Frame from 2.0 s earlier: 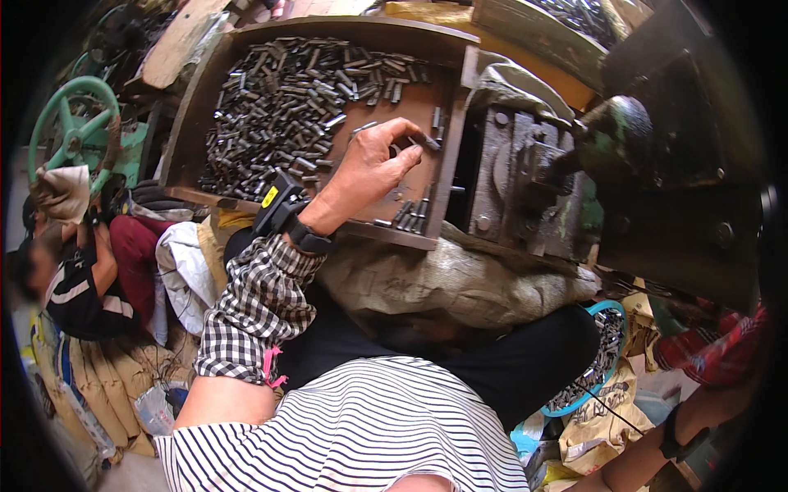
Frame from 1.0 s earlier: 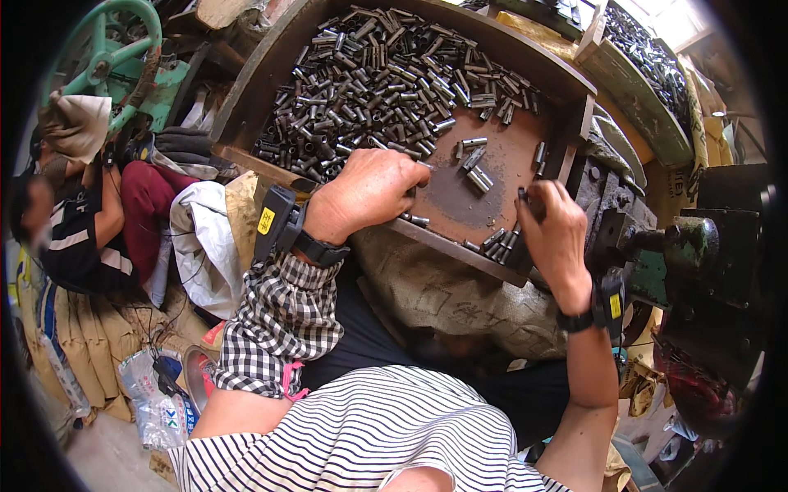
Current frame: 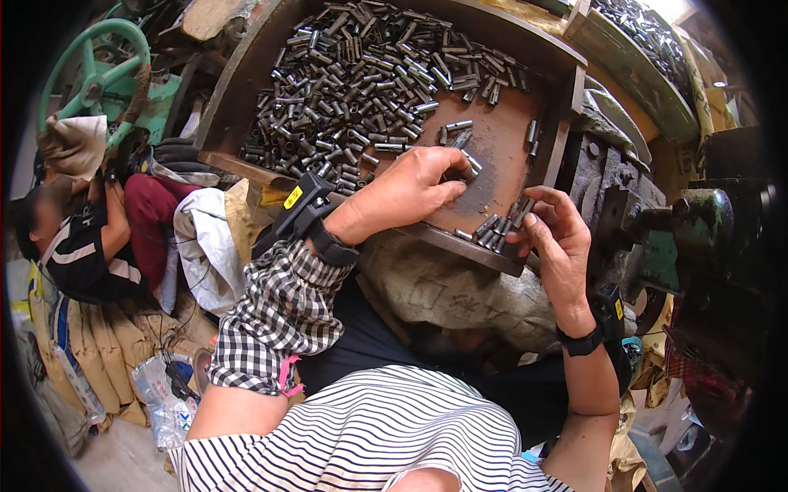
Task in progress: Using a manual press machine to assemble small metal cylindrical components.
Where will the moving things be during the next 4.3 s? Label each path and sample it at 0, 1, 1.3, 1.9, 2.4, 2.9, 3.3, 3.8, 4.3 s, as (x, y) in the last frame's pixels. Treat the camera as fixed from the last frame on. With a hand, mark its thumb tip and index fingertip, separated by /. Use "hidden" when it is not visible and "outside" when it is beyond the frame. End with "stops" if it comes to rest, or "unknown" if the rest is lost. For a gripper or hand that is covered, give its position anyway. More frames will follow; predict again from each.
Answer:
small metal sleeve: (522, 212) (523, 208) (525, 207) (529, 219) (491, 211) hidden hidden hidden hidden
small metal pin: hidden (504, 202) (505, 200) (466, 170) (432, 145) (457, 160) (477, 171) (500, 186) (501, 195)
small metal sleeve: hidden hidden hidden hidden hidden hidden (491, 213) (521, 207) (524, 205)
left hand: (464, 188)/(466, 176) (506, 193)/(510, 192) (510, 196)/(512, 195) (522, 219)/(521, 210) (430, 151)/(446, 135) (403, 197)/(395, 181) (429, 184)/(423, 168) (515, 199)/(509, 203) (504, 184)/(504, 185)
right hand: (527, 217)/(530, 196) (544, 204)/(537, 211) (546, 204)/(540, 211) (547, 212)/(543, 218) (506, 216)/(506, 213) (499, 226)/(500, 218) (500, 230)/(508, 217) (537, 213)/(532, 207) (543, 208)/(536, 206)

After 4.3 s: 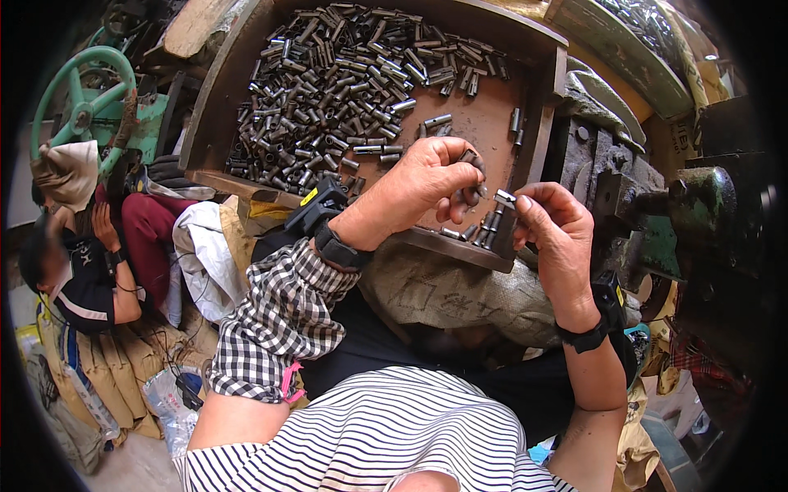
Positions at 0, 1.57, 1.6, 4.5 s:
small metal pin: (480, 189) (489, 202) (491, 202) (595, 191)
small metal sleeve: (506, 198) (503, 210) (503, 210) (602, 195)
left hand: (482, 178)/(483, 178) (494, 207)/(492, 207) (494, 206)/(492, 207) (596, 186)/(594, 177)

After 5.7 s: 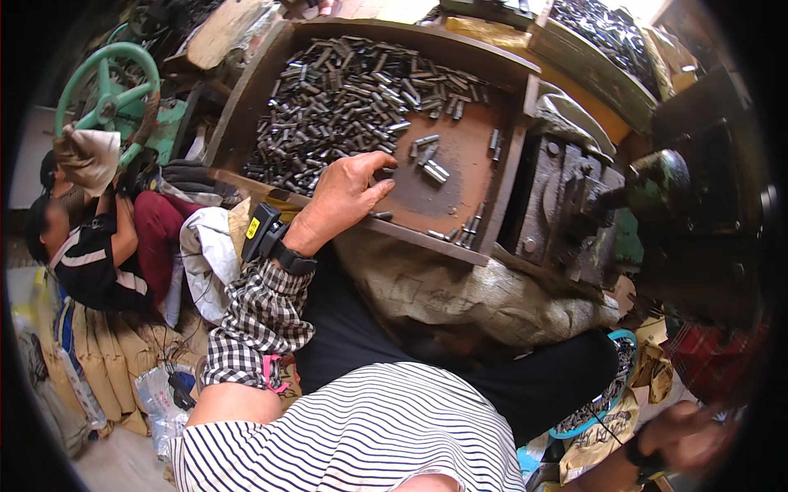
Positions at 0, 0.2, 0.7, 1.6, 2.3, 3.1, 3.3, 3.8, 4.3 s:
small metal pin: hidden hidden hidden hidden (448, 197) (457, 201) (459, 206) (426, 273) (432, 268)
left hand: (395, 181)/(396, 164) (365, 186)/(366, 174) (361, 173)/(355, 160) (425, 206)/(412, 195) (447, 203)/(449, 193) (456, 200)/(463, 198) (458, 205)/(465, 202) (431, 280)/(456, 254) (428, 179)/(407, 166)
right hand: (699, 434)/(714, 432) (499, 259)/(498, 241) (451, 182)/(452, 176) (476, 220)/(481, 206) (480, 213)/(479, 210) (490, 206)/(487, 207) (490, 208)/(489, 207) (443, 258)/(448, 240) (453, 213)/(455, 209)

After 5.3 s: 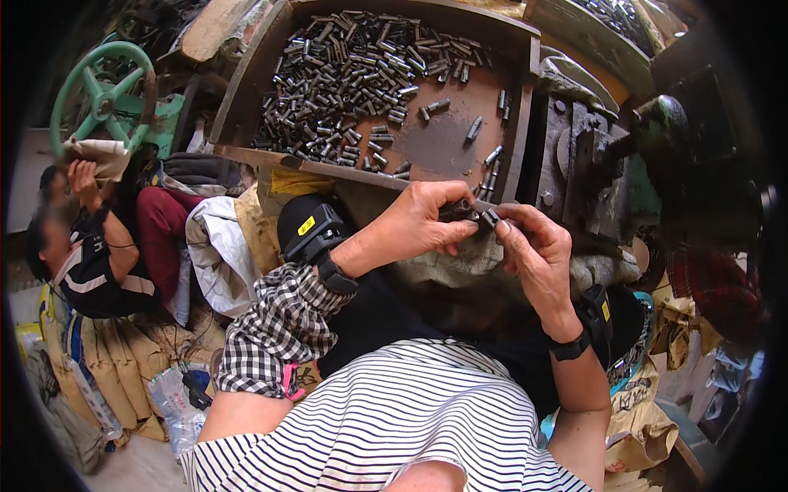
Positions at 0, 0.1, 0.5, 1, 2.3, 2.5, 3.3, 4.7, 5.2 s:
green press handwheel wrapped in red plaid cloth: (714, 293) (714, 293) (714, 293) (714, 293) (714, 293) (721, 296) (754, 315) hidden (726, 315)
small metal pin: (469, 215) (470, 222) (481, 221) (488, 225) (551, 173) (566, 142) (571, 148) (573, 151) (565, 149)
small metal sleeve: (490, 218) (486, 227) (508, 235) (503, 237) (564, 177) (576, 145) (579, 152) (581, 152) (570, 151)
left hand: (475, 228)/(474, 218) (478, 236)/(479, 224) (480, 232)/(489, 217) (480, 217)/(486, 213) (549, 171)/(545, 169) (566, 140)/(562, 139) (573, 147)/(570, 145) (572, 147)/(573, 146) (565, 146)/(563, 143)
right hand: (500, 226)/(493, 216) (499, 232)/(493, 222) (520, 235)/(510, 228) (519, 234)/(509, 236) (727, 397)/(736, 383) (726, 321)/(736, 311) unknown

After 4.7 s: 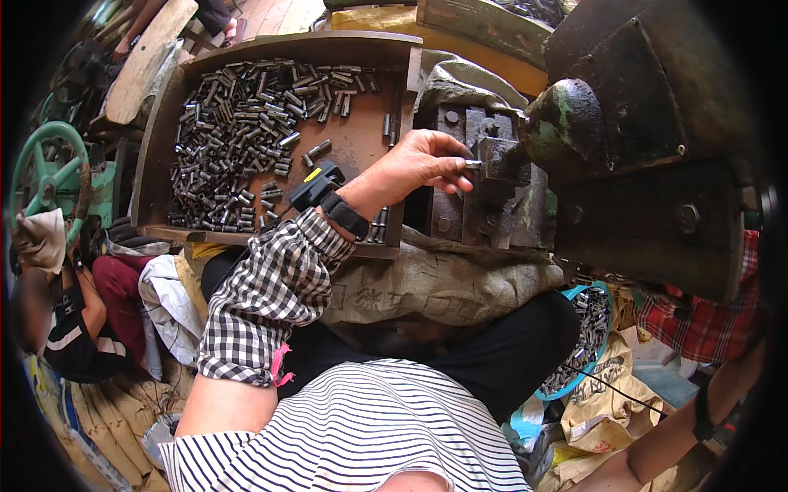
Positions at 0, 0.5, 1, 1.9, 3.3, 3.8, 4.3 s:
green press handwheel wrapped in red plaid cloth: hidden (682, 305) (634, 308) stops
left hand: (465, 161)/(470, 157) (458, 160)/(458, 156) (314, 208)/(312, 192) (309, 220)/(297, 210) (332, 221)/(343, 217) (346, 229)/(355, 223) (345, 221)/(358, 215)

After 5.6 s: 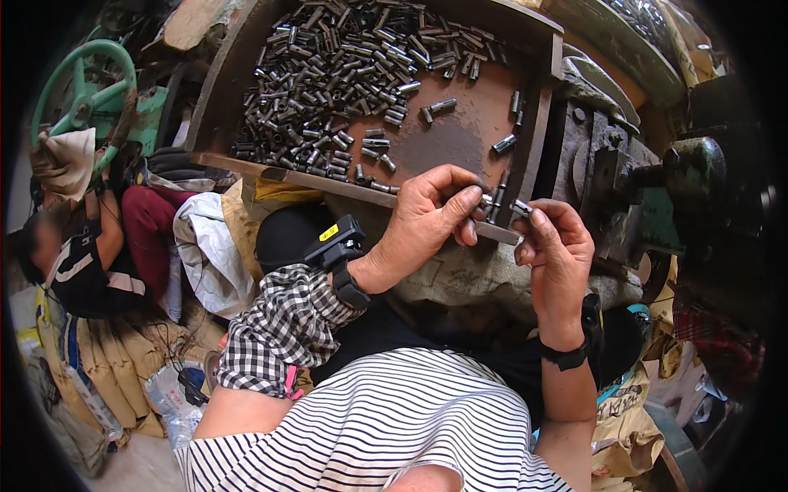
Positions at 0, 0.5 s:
small metal sleeve: (522, 209) (501, 213)
right hand: (540, 213)/(532, 209) (522, 214)/(517, 210)

